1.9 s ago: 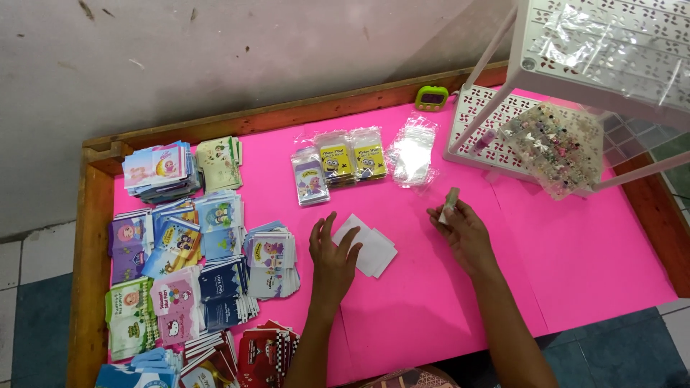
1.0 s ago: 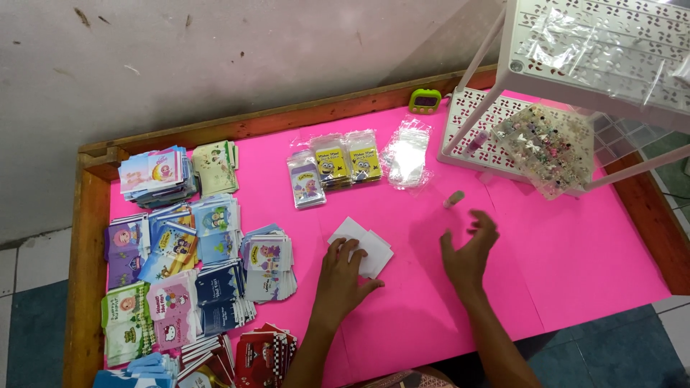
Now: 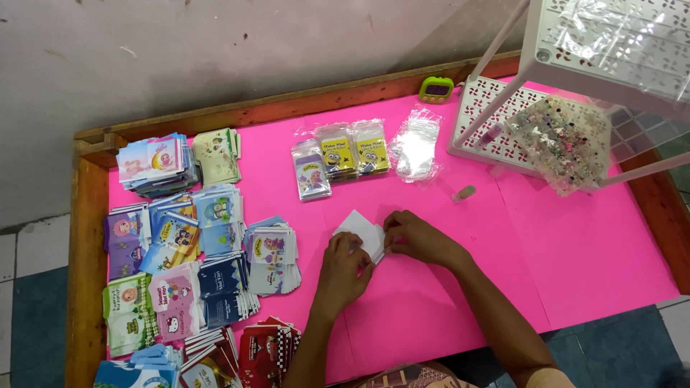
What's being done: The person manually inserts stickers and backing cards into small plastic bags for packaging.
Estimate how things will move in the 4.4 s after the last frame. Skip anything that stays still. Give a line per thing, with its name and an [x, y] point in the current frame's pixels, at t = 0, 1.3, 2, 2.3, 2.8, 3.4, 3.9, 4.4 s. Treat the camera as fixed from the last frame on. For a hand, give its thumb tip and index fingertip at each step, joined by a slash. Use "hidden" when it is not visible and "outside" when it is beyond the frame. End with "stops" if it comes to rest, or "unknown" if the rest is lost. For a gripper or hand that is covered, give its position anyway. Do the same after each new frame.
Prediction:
purple and white cartoon envelope card: [360, 237] [368, 234] [371, 235] [371, 232] [372, 234] [372, 234] [357, 241] [371, 254]
left hand: [372, 265]/[366, 265] [362, 266]/[364, 261] [369, 275]/[372, 269] [369, 277]/[372, 263] [367, 277]/[370, 264] [366, 277]/[371, 262] [388, 285]/[376, 262] [381, 260]/[367, 237]
right hand: [391, 252]/[390, 248] [377, 265]/[386, 268] [402, 251]/[407, 251] [382, 261]/[390, 260] [403, 251]/[408, 251] [402, 253]/[407, 251] [397, 247]/[402, 239] [381, 246]/[375, 230]

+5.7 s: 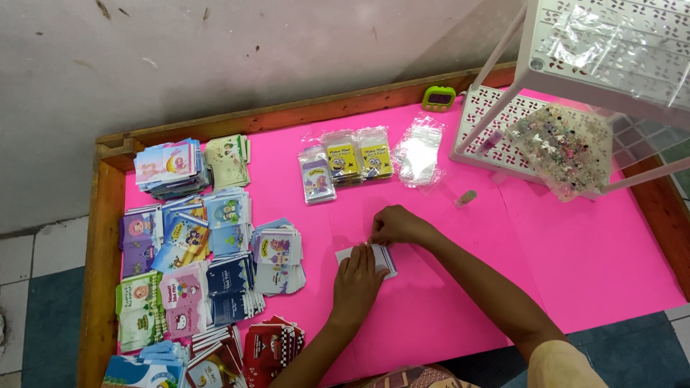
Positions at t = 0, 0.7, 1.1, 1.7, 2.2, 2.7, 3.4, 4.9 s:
purple and white cartoon envelope card: [367, 260] [367, 259] [366, 260] [366, 259] [367, 260] [365, 259] [370, 216] [367, 235]
left hand: [388, 269]/[367, 245] [387, 266]/[368, 245] [390, 269]/[367, 246] [389, 267]/[368, 246] [391, 269]/[370, 249] [388, 266]/[367, 242] [390, 267]/[384, 274] [367, 246]/[359, 238]
right hand: [374, 242]/[379, 239] [391, 239]/[398, 237] [374, 240]/[379, 238] [390, 237]/[396, 236] [380, 242]/[387, 238] [387, 245]/[385, 236] [392, 238]/[389, 234] [388, 241]/[384, 229]

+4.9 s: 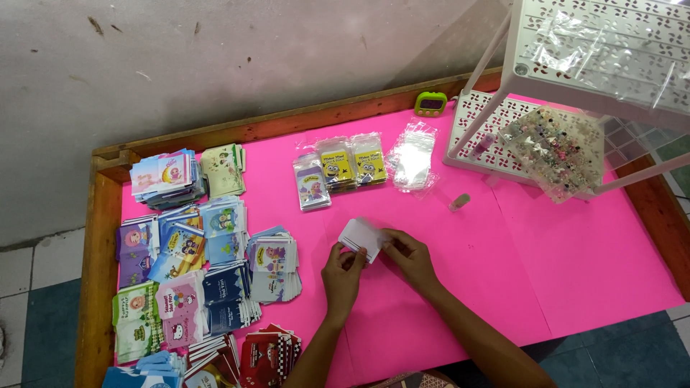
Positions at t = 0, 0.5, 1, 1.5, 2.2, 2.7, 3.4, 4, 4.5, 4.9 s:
purple and white cartoon envelope card: [362, 239] [365, 243] [376, 261] [370, 273] [366, 248] [366, 253] [367, 272] [367, 247] [366, 244] [368, 238]
left hand: [362, 251]/[355, 243] [358, 249]/[358, 242] [373, 251]/[365, 240] [359, 251]/[362, 254] [351, 241]/[342, 230] [358, 248]/[348, 233] [358, 249]/[360, 252] [370, 250]/[352, 231] [369, 246]/[367, 247] [371, 248]/[363, 243]
right hand: [383, 245]/[380, 233] [389, 240]/[381, 233] [381, 250]/[377, 248] [378, 261]/[380, 268] [380, 259]/[378, 251] [394, 241]/[383, 230] [379, 261]/[380, 270] [386, 250]/[384, 251] [386, 253]/[388, 250] [385, 256]/[388, 252]

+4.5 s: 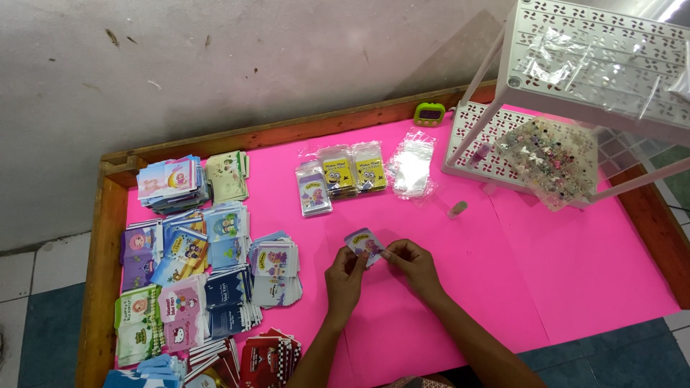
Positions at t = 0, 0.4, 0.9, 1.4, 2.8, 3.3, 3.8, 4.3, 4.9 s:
purple and white cartoon envelope card: [364, 247] [367, 242] [369, 244] [379, 263] [375, 269] [373, 269] [380, 269] [375, 274] [377, 260]
right hand: [384, 256]/[386, 254] [384, 259]/[386, 255] [405, 236]/[411, 231] [383, 258]/[383, 252] [382, 259]/[380, 247] [386, 257]/[386, 242] [382, 260]/[380, 253] [384, 261]/[385, 260] [375, 262]/[380, 266]

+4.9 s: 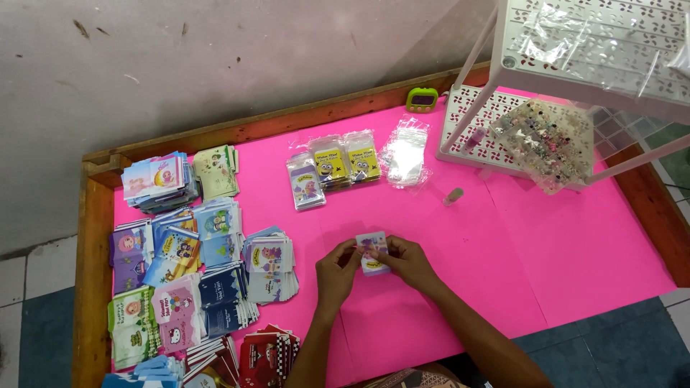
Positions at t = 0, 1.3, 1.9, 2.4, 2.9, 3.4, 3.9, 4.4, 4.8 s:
small clear plastic bag: hidden [407, 156] [332, 242] [333, 238] [329, 230] [336, 230] [348, 236] stops
left hand: [361, 247]/[357, 243] [357, 247]/[353, 239] [341, 242]/[343, 239] [334, 241]/[328, 231] [336, 240]/[324, 230] [346, 243]/[336, 231] [363, 251]/[351, 237] [368, 253]/[356, 234] [358, 248]/[340, 231]
right hand: [371, 255]/[376, 259] [383, 201]/[400, 176] [375, 258]/[373, 236] [376, 263]/[381, 238] [382, 253]/[388, 225] [383, 248]/[397, 230] [375, 251]/[380, 241] [374, 250]/[393, 230] [379, 251]/[394, 231]

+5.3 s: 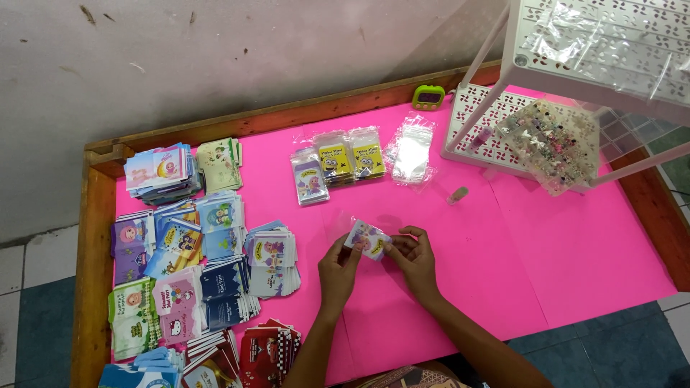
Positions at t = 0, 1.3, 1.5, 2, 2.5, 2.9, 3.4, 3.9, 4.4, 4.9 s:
purple and white cartoon envelope card: [368, 240] [365, 236] [365, 236] [365, 237] [363, 239] [362, 238] [359, 238] [362, 241] [373, 252] [371, 269]
small clear plastic bag: [365, 236] [368, 236] [367, 236] [368, 238] [367, 240] [367, 239] [366, 238] [367, 237] [373, 246] [367, 265]
left hand: [361, 245]/[355, 235] [355, 242]/[353, 240] [362, 245]/[360, 245] [364, 245]/[363, 248] [360, 246]/[360, 241] [359, 245]/[359, 242] [357, 244]/[350, 234] [362, 246]/[356, 242] [372, 251]/[369, 246] [366, 248]/[364, 243]
right hand: [385, 248]/[401, 231] [387, 247]/[404, 232] [387, 246]/[404, 232] [386, 248]/[402, 232] [383, 250]/[400, 232] [383, 250]/[400, 232] [396, 238]/[412, 221] [390, 247]/[402, 219] [383, 245]/[393, 224] [376, 253]/[373, 249]

